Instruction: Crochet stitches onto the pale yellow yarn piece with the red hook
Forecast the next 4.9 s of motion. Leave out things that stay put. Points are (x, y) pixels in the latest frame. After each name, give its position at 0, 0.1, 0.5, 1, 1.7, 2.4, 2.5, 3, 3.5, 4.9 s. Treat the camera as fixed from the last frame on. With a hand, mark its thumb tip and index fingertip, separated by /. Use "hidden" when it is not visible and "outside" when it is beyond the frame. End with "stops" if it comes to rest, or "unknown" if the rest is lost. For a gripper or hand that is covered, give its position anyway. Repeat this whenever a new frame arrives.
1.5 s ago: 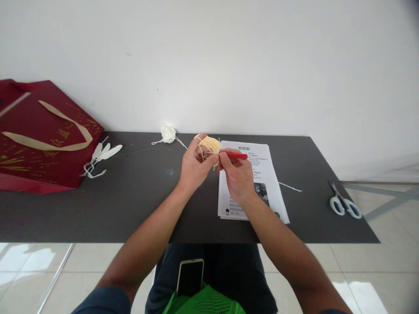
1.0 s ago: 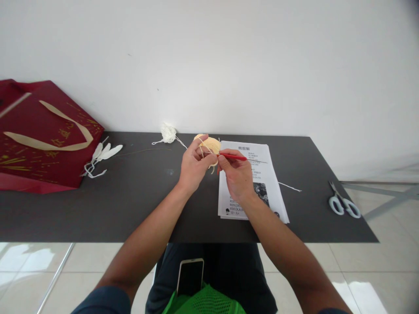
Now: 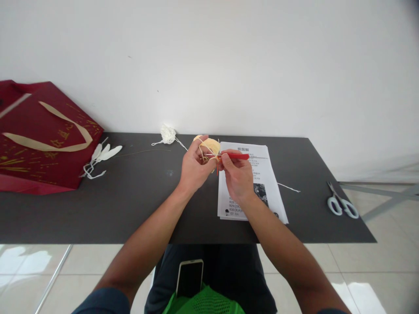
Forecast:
red crochet hook: (236, 156) (238, 156) (239, 157) (242, 155) (244, 155) (249, 158) (249, 158) (246, 161) (230, 173) (247, 157)
left hand: (220, 159)/(209, 137) (218, 158)/(208, 136) (217, 158)/(203, 133) (216, 158)/(205, 134) (217, 157)/(205, 134) (216, 159)/(206, 134) (216, 159)/(206, 134) (215, 158)/(205, 135) (211, 154)/(198, 138) (216, 159)/(202, 132)
right hand: (223, 154)/(223, 153) (224, 153)/(223, 153) (227, 152)/(224, 154) (231, 151)/(229, 155) (230, 153)/(230, 154) (231, 157)/(233, 157) (231, 158)/(233, 157) (229, 159)/(230, 158) (216, 167)/(215, 161) (230, 156)/(230, 157)

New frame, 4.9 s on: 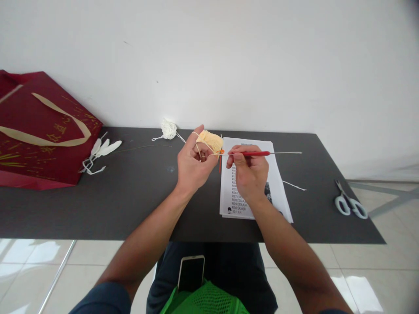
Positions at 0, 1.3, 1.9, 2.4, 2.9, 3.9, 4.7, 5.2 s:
red crochet hook: (253, 154) (247, 151) (244, 162) (238, 168) (244, 155) (251, 149) stops
pale yellow crochet piece with orange stitch marker: (218, 154) (218, 153) (218, 151) (217, 148) (218, 149) (216, 157) (214, 164) (211, 167)
left hand: (220, 155)/(204, 126) (222, 153)/(205, 124) (219, 150)/(200, 123) (217, 146)/(204, 126) (219, 149)/(206, 128) (217, 158)/(213, 132) (214, 167)/(222, 145) (210, 167)/(224, 150)
right hand: (235, 152)/(234, 153) (231, 149)/(233, 145) (226, 156)/(226, 151) (222, 161)/(223, 154) (229, 151)/(228, 149) (238, 150)/(238, 151) (238, 152)/(238, 154) (238, 154)/(237, 156)

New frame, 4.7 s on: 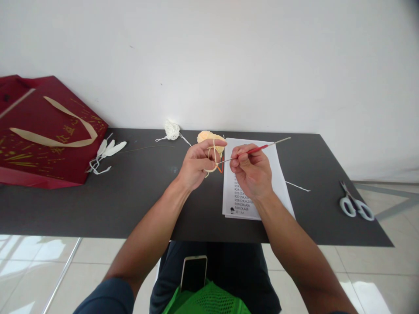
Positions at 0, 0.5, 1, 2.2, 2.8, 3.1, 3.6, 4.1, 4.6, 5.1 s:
red crochet hook: (253, 151) (252, 151) (244, 154) (246, 153) (255, 152) (258, 153) (258, 155) (255, 161) (257, 159) (242, 173)
pale yellow crochet piece with orange stitch marker: (217, 164) (214, 168) (219, 156) (221, 155) (220, 155) (221, 155) (221, 156) (220, 153) (221, 153) (218, 151)
left hand: (217, 167)/(225, 145) (213, 167)/(227, 150) (222, 154)/(219, 138) (223, 154)/(216, 132) (222, 154)/(214, 133) (222, 154)/(215, 133) (222, 154)/(214, 133) (221, 153)/(212, 133) (221, 152)/(212, 134) (217, 149)/(208, 138)
right hand: (241, 153)/(241, 155) (241, 155)/(240, 156) (233, 150)/(230, 148) (234, 148)/(231, 147) (240, 149)/(242, 151) (240, 151)/(243, 152) (239, 153)/(242, 154) (234, 159)/(236, 157) (237, 157)/(240, 155) (226, 166)/(224, 163)

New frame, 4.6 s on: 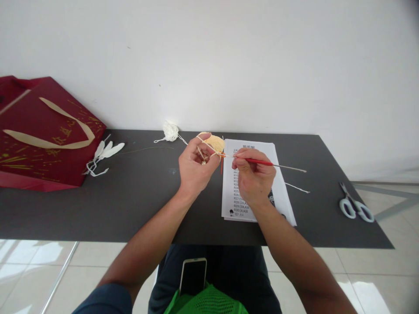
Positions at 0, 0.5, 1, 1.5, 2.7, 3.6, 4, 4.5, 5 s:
red crochet hook: (257, 161) (241, 176) (244, 164) (237, 173) (258, 156) (248, 154) (247, 157) (239, 170) (246, 155)
right hand: (236, 159)/(239, 157) (225, 168)/(223, 166) (227, 160)/(230, 154) (222, 165)/(221, 161) (238, 154)/(241, 155) (235, 149)/(235, 150) (231, 154)/(232, 151) (222, 166)/(224, 158) (233, 153)/(232, 151)

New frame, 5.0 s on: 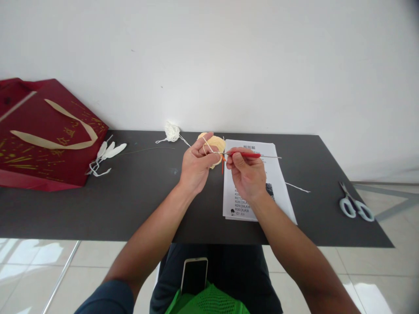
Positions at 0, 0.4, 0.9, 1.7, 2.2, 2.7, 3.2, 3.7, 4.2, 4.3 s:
red crochet hook: (247, 154) (255, 152) (255, 152) (249, 152) (243, 155) (250, 155) (255, 156) (252, 162) (240, 174) (239, 176)
left hand: (223, 156)/(214, 134) (222, 156)/(212, 132) (220, 162)/(219, 136) (222, 159)/(220, 146) (224, 154)/(211, 128) (222, 155)/(212, 133) (221, 155)/(211, 133) (218, 154)/(211, 134) (215, 151)/(207, 138) (215, 151)/(206, 138)
right hand: (234, 153)/(233, 151) (240, 151)/(242, 151) (241, 153)/(241, 154) (240, 151)/(237, 151) (232, 152)/(230, 150) (237, 152)/(238, 152) (238, 154)/(242, 153) (232, 160)/(235, 158) (225, 168)/(223, 164) (224, 169)/(222, 164)

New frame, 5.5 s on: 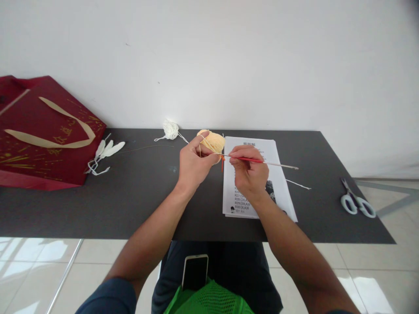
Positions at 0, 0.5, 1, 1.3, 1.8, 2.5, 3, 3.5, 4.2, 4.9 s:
red crochet hook: (249, 160) (257, 149) (247, 149) (246, 150) (232, 172) (249, 149) (255, 150) (255, 151) (251, 150) (235, 155)
pale yellow crochet piece with orange stitch marker: (219, 156) (220, 157) (219, 152) (220, 151) (216, 149) (220, 151) (219, 154) (217, 159) (212, 164) (217, 154)
left hand: (221, 155)/(211, 133) (222, 157)/(214, 134) (222, 151)/(216, 139) (221, 151)/(210, 127) (219, 146)/(206, 127) (222, 151)/(212, 131) (221, 154)/(213, 131) (218, 159)/(219, 136) (213, 162)/(220, 149) (219, 153)/(217, 144)
right hand: (232, 157)/(231, 156) (239, 149)/(241, 151) (236, 145)/(234, 146) (234, 147)/(233, 146) (223, 165)/(221, 157) (236, 147)/(234, 146) (238, 150)/(240, 149) (237, 154)/(240, 153) (237, 153)/(239, 153) (222, 152)/(221, 148)

